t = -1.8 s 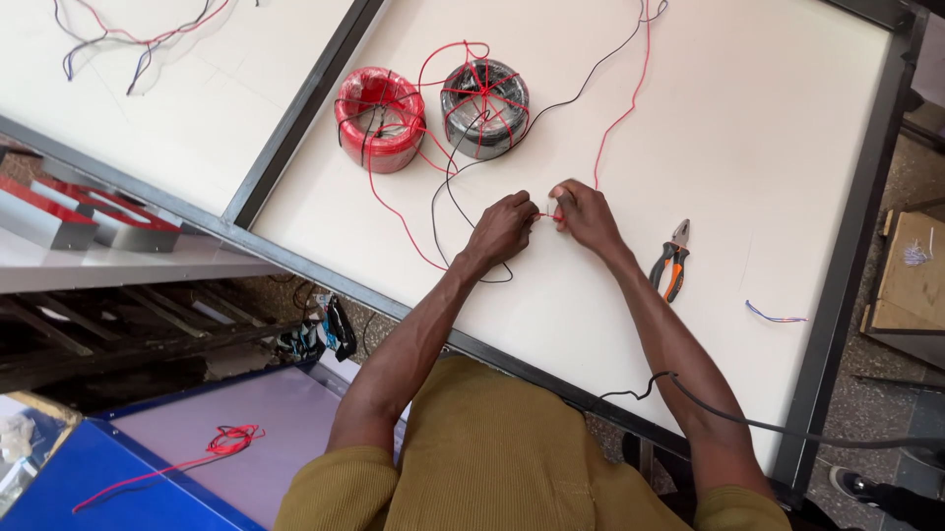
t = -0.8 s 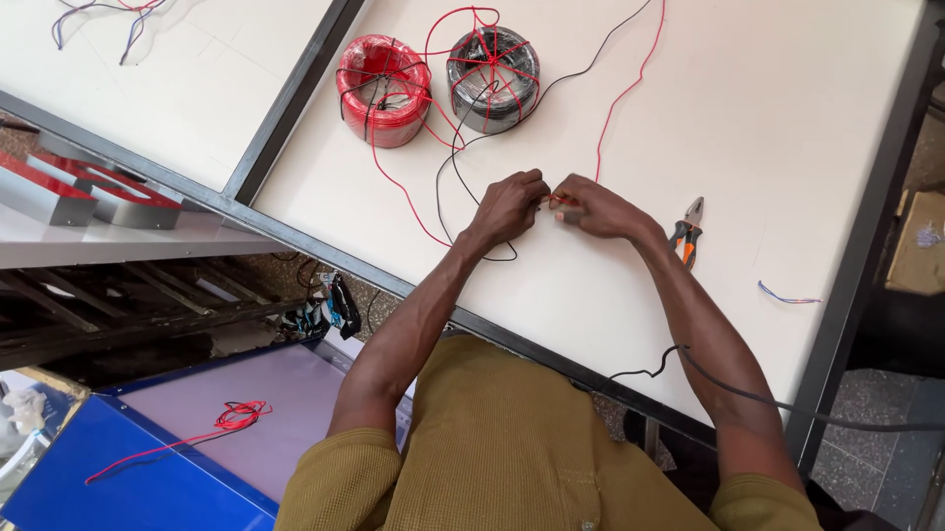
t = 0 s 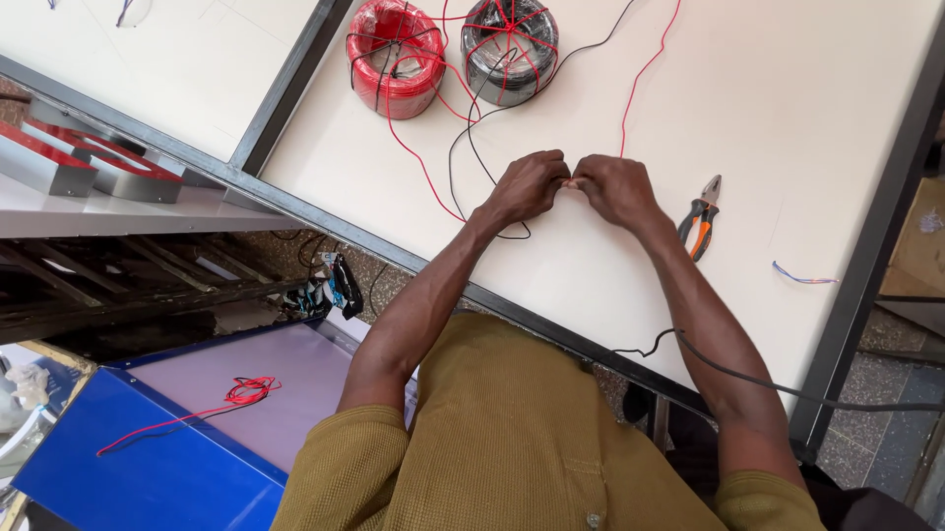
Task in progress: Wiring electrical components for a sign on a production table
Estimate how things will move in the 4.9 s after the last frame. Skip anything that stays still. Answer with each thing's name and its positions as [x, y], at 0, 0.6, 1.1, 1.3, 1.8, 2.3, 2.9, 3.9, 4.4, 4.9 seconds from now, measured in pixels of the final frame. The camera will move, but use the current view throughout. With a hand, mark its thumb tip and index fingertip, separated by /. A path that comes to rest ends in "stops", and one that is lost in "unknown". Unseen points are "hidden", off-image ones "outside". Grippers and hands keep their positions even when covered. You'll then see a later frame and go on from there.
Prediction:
long black wire: [452, 174] [452, 174] [452, 174] [452, 174] [452, 174] [452, 174] [452, 174] [452, 174] [450, 137] [487, 168]
left hand: [563, 183]/[562, 186] [568, 187]/[563, 192] [561, 182]/[563, 180] [561, 183]/[563, 184] [561, 184]/[559, 190] [567, 176]/[563, 179] [568, 193]/[568, 198] [564, 186]/[571, 180] [494, 168]/[502, 163] [527, 182]/[535, 175]
right hand: [576, 179]/[581, 181] [580, 180]/[575, 192] [576, 185]/[572, 179] [576, 182]/[571, 178] [572, 191]/[571, 198] [575, 181]/[575, 180] [577, 196]/[579, 203] [567, 189]/[569, 191] [580, 191]/[582, 189] [603, 190]/[622, 157]

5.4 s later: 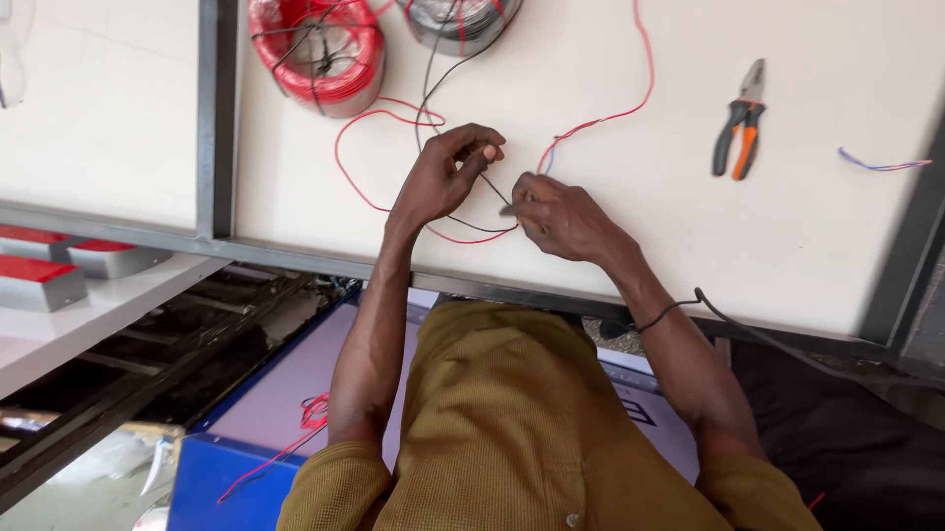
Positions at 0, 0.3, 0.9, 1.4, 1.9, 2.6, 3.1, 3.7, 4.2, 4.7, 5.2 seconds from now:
long red wire: [561, 137] [559, 134] [574, 142] [649, 159] [656, 135] [530, 106] [553, 133] [519, 104] [555, 193] [555, 200] [545, 184]
long black wire: [495, 189] [482, 175] [510, 202] [461, 190] [461, 190] [492, 164] [507, 134] [481, 189] [462, 189] [444, 179] [484, 178]
left hand: [493, 150]/[506, 144] [477, 148]/[485, 138] [412, 112]/[414, 110] [639, 175]/[644, 153] [611, 152]/[605, 162] [464, 112]/[458, 81] [438, 68]/[440, 53] [413, 95]/[428, 81] [417, 88]/[436, 84] [410, 48]/[426, 36] [465, 55]/[472, 51]
right hand: [523, 224]/[519, 221] [508, 220]/[503, 217] [619, 166]/[617, 133] [734, 110]/[727, 95] [775, 108]/[778, 113] [528, 128]/[506, 99] [593, 159]/[575, 141] [500, 177]/[487, 117] [606, 74]/[599, 47] [436, 147]/[427, 101] [485, 136]/[465, 114]

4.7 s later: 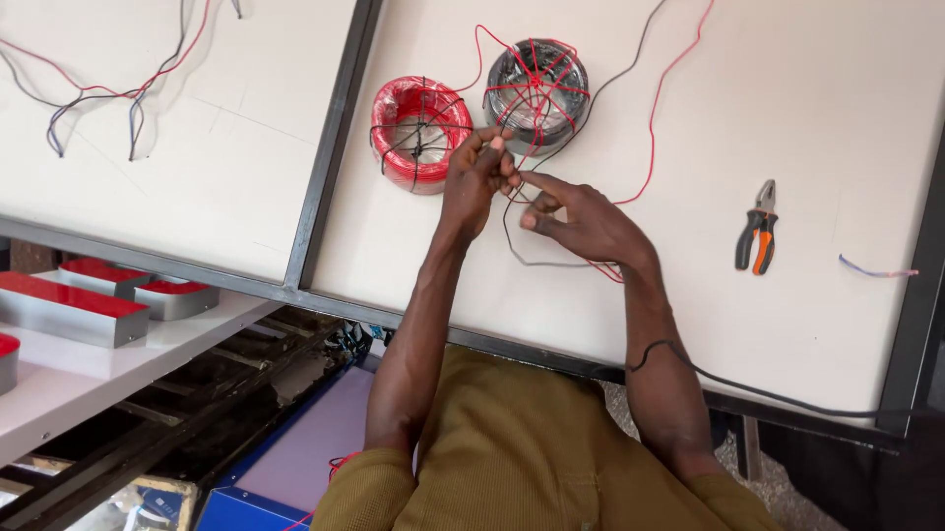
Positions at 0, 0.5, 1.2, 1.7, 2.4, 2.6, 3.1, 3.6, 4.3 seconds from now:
black wire coil tied with red wire: [536, 96] [536, 96] [536, 96] [536, 96] [537, 92] [550, 78] [581, 209] [552, 115] [544, 185]
long red wire: [608, 273] [605, 258] [704, 280] [698, 275] [620, 301] [615, 297] [694, 254] [631, 249] [673, 235]
long black wire: [512, 248] [546, 250] [556, 240] [538, 246] [565, 229] stops
left hand: [499, 141]/[512, 133] [542, 151]/[545, 147] [534, 123]/[556, 118] [514, 134]/[530, 144] [555, 126]/[558, 80] [562, 138]/[560, 87] [568, 273]/[581, 222] [556, 177]/[560, 122] [553, 237]/[552, 178]
right hand: [523, 220]/[514, 183] [574, 215]/[559, 196] [840, 136]/[830, 89] [809, 123]/[816, 97] [607, 179]/[591, 176] [606, 176]/[588, 175] [785, 80]/[811, 17] [644, 330]/[607, 339] [733, 125]/[735, 79]

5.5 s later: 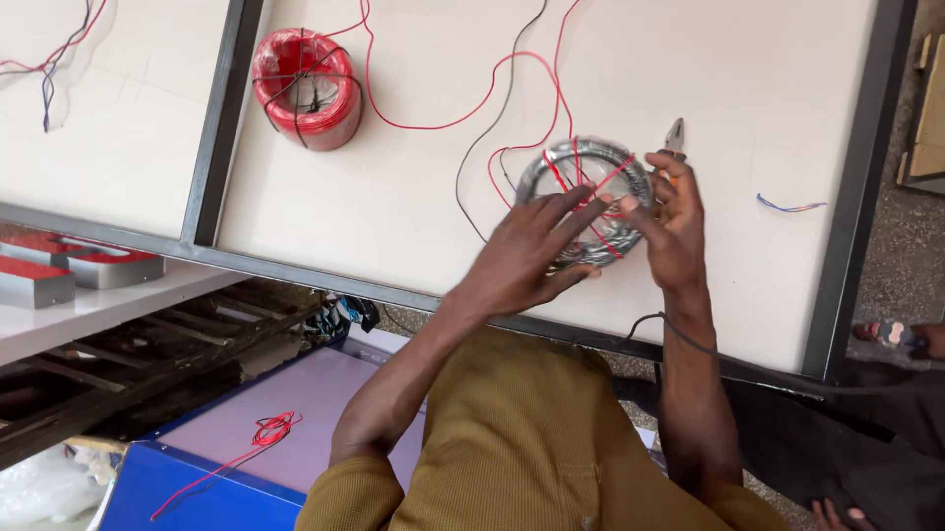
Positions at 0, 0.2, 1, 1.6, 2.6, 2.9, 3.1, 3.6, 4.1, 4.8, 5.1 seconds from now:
black wire coil tied with red wire: [585, 201] [655, 221] [715, 244] [740, 243] [730, 251] [731, 260] [731, 265] [722, 275] [722, 267] outside outside
long black wire: [465, 207] [525, 260] [502, 280] [524, 276] [599, 240] [599, 236] [598, 230] [511, 274] [532, 284] [748, 248] [707, 213]
left hand: [590, 269]/[598, 202] [545, 214]/[548, 201] [458, 188]/[448, 187] [453, 191]/[444, 190] [718, 275]/[696, 271] [708, 276]/[689, 271] [697, 276]/[679, 271] [693, 289]/[669, 282] [717, 311]/[682, 306] [774, 267]/[736, 284] [701, 226]/[681, 251]
right hand: [627, 198]/[649, 154] [718, 203]/[719, 175] [766, 246]/[775, 232] [770, 248]/[794, 221] [751, 277]/[797, 242] [745, 283]/[806, 248] [735, 282]/[807, 272] [727, 304]/[791, 269] [744, 291]/[797, 257] outside outside

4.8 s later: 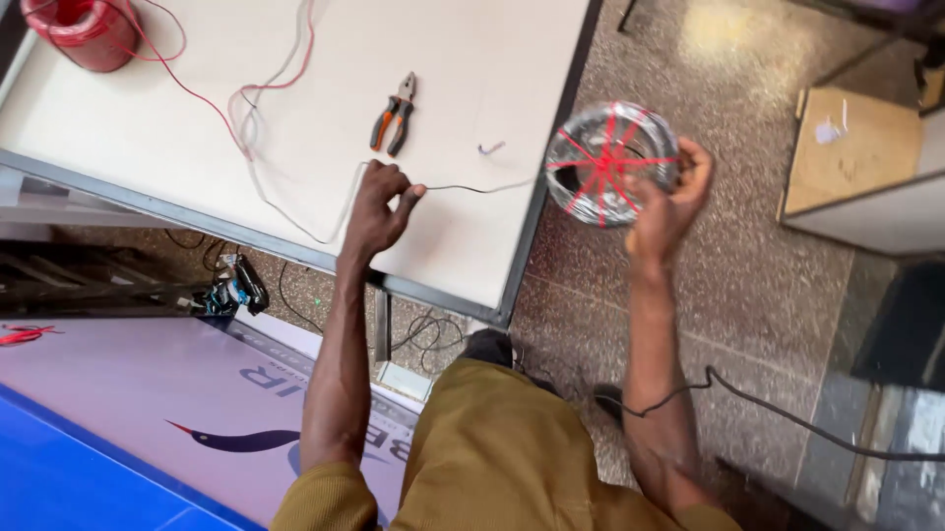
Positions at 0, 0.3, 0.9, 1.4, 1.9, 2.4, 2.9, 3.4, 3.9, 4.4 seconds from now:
black wire coil tied with red wire: [613, 164] [675, 141] [645, 114] [659, 138] [734, 128] [749, 126] [786, 93] [743, 88] outside outside
long black wire: [450, 187] [428, 160] [422, 168] [447, 202] [434, 217] [470, 197] [449, 235] [526, 298] [469, 200] [452, 210]
left hand: [425, 185]/[406, 205] [385, 154]/[371, 177] [513, 145]/[500, 128] [611, 161]/[588, 178] [578, 190]/[565, 211] [720, 161]/[703, 142] [610, 207]/[616, 170] [708, 134]/[693, 139] [532, 57]/[533, 57] [492, 29]/[487, 37]
right hand: [627, 179]/[688, 141] [692, 152]/[744, 110] [668, 111]/[680, 65] [679, 140]/[693, 87] [757, 137]/[791, 85] [762, 136]/[793, 83] [796, 100]/[831, 52] [765, 89]/[784, 39] outside outside

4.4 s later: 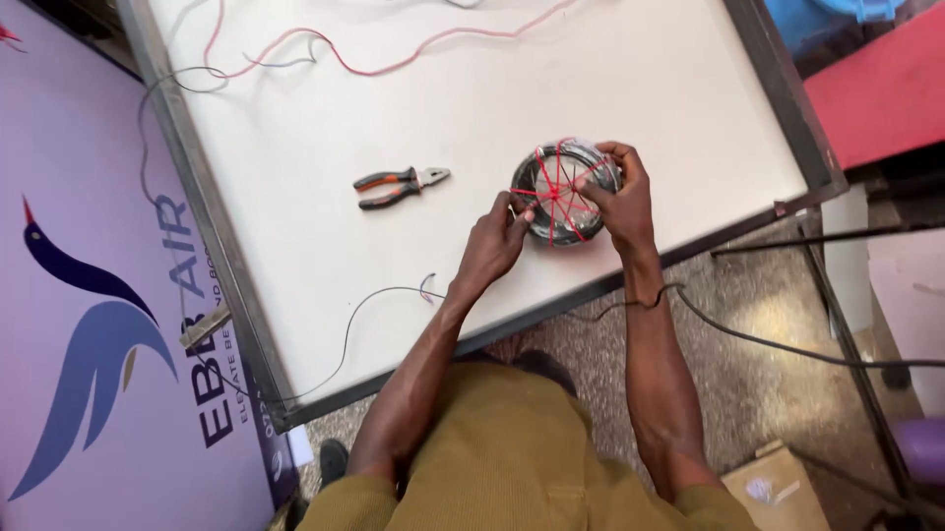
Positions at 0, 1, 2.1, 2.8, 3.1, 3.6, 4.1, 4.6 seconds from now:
black wire coil tied with red wire: [565, 190] [684, 297] [625, 165] stops
orange and black pliers: [399, 184] [399, 184] [399, 184] [467, 167] [576, 135] [627, 197] [597, 183] [613, 207]
long black wire: [369, 296] [449, 336] [347, 253] [341, 276] [384, 289] [374, 297] [375, 301] [347, 291]
left hand: [528, 217]/[524, 215] [597, 302]/[610, 275] [533, 233]/[566, 190] [454, 205]/[448, 195] [525, 160]/[535, 151] [571, 164]/[568, 167] [582, 173]/[590, 166] [489, 135]/[486, 105]
right hand: [578, 186]/[601, 145] [693, 304]/[749, 285] [554, 118]/[544, 104] [444, 180]/[456, 168] [571, 134]/[570, 114] [614, 204]/[607, 182] [590, 184]/[577, 175] [588, 214]/[583, 208]

